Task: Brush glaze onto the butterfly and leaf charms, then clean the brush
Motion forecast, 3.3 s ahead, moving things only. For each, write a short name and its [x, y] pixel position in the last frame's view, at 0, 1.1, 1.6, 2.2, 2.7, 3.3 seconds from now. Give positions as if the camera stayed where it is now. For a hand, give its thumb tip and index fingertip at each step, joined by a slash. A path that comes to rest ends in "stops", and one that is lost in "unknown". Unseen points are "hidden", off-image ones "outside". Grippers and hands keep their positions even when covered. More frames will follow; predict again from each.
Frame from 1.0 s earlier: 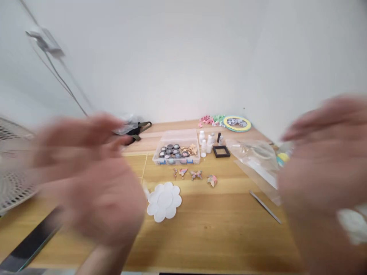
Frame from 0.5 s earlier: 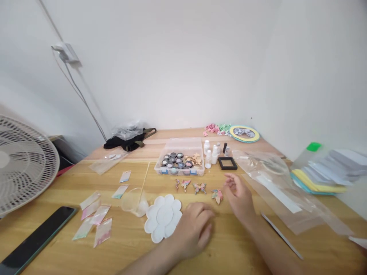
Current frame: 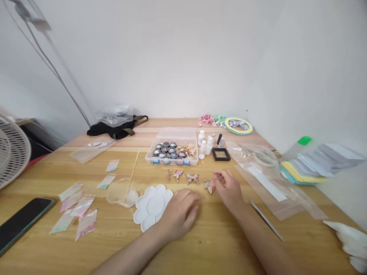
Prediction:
pink and purple butterfly charm: [193, 179] [189, 177] [189, 178] [200, 181] [184, 206] [180, 205]
left hand: [195, 206]/[201, 204] [204, 216]/[202, 214] [205, 220]/[202, 218] [204, 219]/[208, 217] [173, 176]/[186, 196] [173, 178]/[190, 193]
right hand: [210, 174]/[212, 173] [187, 179]/[187, 169] [184, 177]/[185, 169] [202, 181]/[196, 163] [188, 208]/[176, 187] [186, 210]/[175, 194]

